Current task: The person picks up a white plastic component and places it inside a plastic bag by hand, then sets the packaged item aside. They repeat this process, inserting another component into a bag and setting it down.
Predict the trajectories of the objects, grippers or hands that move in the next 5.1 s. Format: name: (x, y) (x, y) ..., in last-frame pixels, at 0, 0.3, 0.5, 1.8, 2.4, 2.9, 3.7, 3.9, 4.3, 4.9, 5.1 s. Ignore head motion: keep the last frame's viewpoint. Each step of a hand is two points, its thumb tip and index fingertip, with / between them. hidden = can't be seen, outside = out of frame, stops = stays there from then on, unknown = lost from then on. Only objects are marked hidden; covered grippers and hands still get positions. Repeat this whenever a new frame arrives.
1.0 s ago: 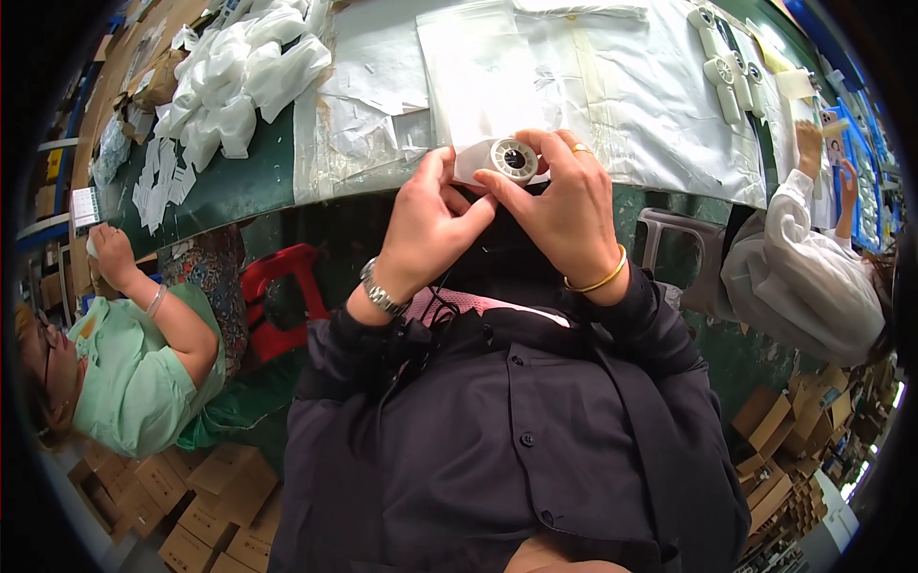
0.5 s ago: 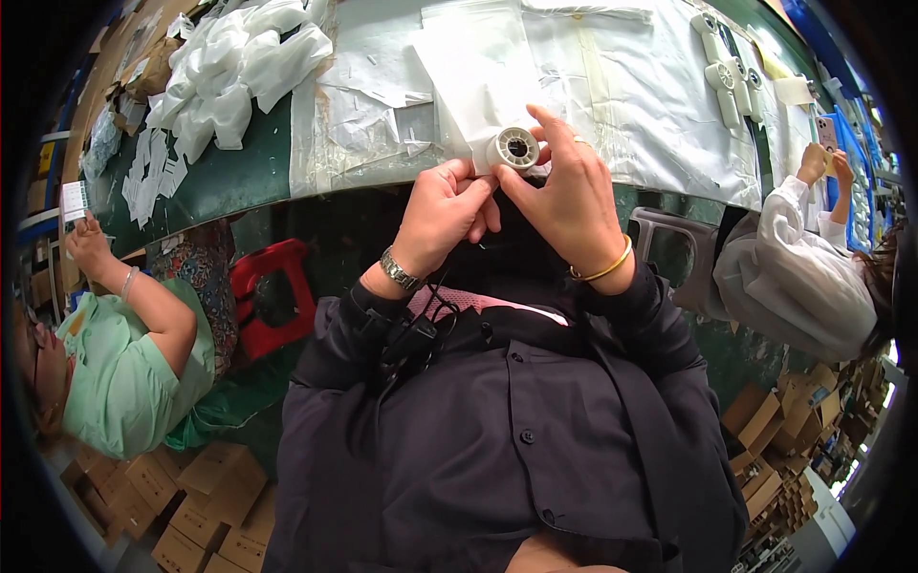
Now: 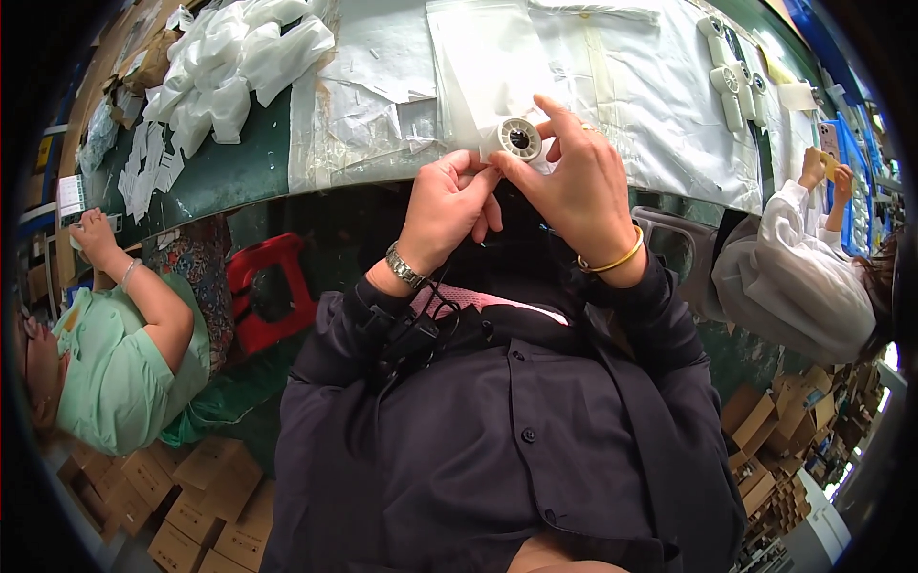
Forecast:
white round plastic component: (516, 139) (521, 133) (520, 134) (511, 143) (504, 108) (495, 110) (489, 74) (488, 75) (492, 83) (497, 83) (500, 86)
left hand: (499, 164)/(504, 175) (488, 160)/(498, 167) (492, 162)/(504, 167) (480, 169)/(483, 180) (472, 172)/(475, 185) (493, 157)/(492, 171) (451, 124)/(435, 136) (439, 139)/(437, 160) (459, 160)/(455, 178) (445, 152)/(448, 179) (454, 156)/(455, 185)
right hand: (500, 155)/(541, 94) (499, 152)/(543, 96) (499, 151)/(545, 95) (505, 160)/(534, 94) (498, 127)/(512, 83) (489, 130)/(507, 79) (541, 133)/(554, 96) (547, 141)/(558, 112) (556, 159)/(562, 138) (468, 182)/(471, 170) (464, 187)/(469, 173)

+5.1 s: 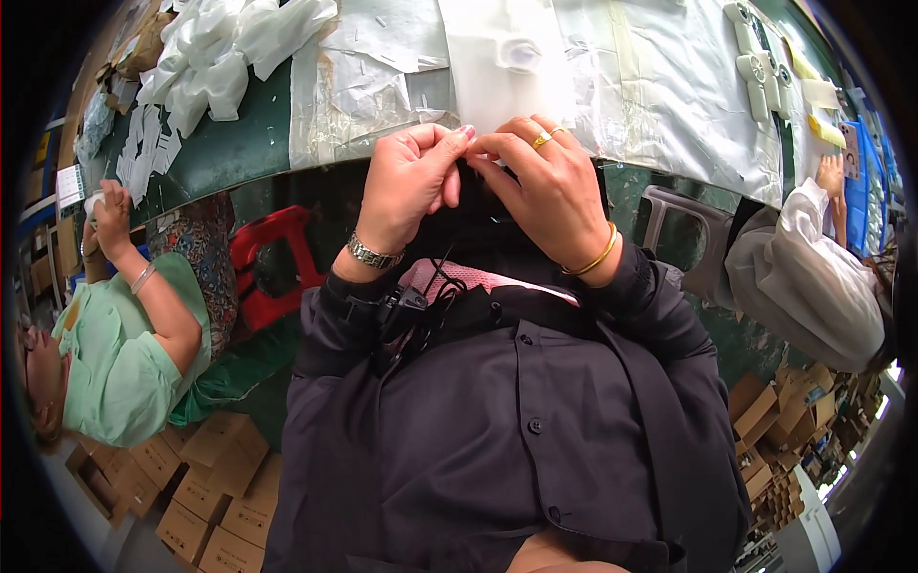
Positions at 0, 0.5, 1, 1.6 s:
white round plastic component: (518, 56) (516, 54) (503, 69) (508, 72)
left hand: (467, 129)/(467, 159) (474, 129)/(474, 157) (442, 132)/(443, 158) (454, 146)/(460, 123)
right hand: (477, 162)/(483, 147) (482, 158)/(489, 145) (690, 158)/(680, 142) (548, 148)/(532, 125)

